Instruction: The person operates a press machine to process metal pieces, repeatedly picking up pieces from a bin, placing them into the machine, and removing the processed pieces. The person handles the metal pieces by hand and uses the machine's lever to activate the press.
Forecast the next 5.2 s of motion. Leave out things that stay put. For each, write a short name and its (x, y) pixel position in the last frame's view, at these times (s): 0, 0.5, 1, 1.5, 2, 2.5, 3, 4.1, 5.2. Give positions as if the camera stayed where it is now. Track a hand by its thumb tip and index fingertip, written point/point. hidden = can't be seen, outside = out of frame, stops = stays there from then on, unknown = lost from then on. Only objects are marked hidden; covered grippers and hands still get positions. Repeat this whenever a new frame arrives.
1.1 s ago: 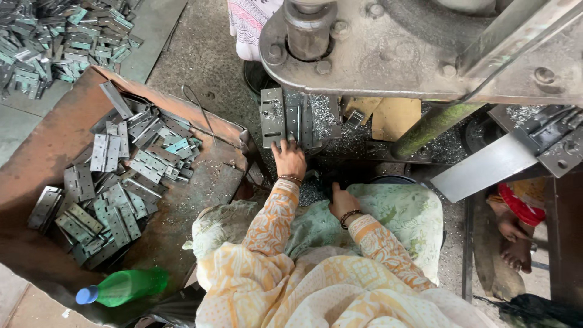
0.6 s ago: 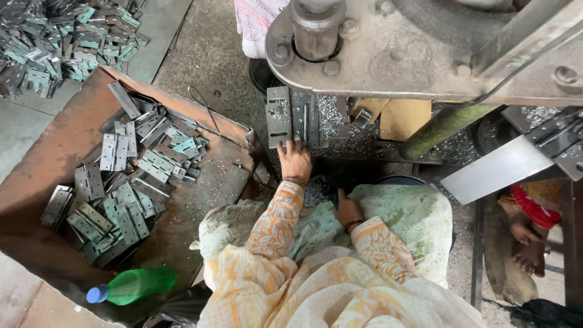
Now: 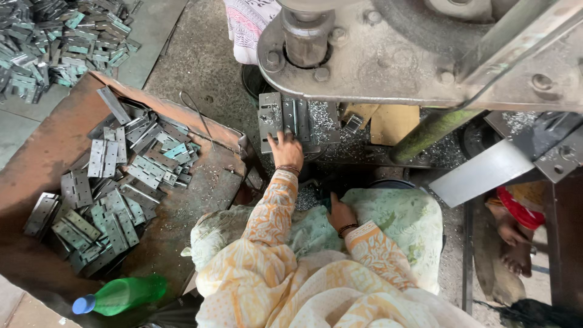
steel hinge: (294, 118) (297, 119) (297, 120) (295, 116) (284, 116) (164, 173) (163, 161) stops
steel hinge: (142, 193) (142, 193) (142, 193) (142, 193) (142, 193) (142, 193) (140, 198) (194, 175) (302, 125)
left hand: (299, 143)/(293, 149) (295, 149)/(294, 141) (297, 145)/(295, 135) (292, 131)/(289, 122) (295, 135)/(291, 123) (193, 189)/(188, 185) (157, 203)/(149, 207) (185, 203)/(163, 195) (296, 155)/(297, 146)

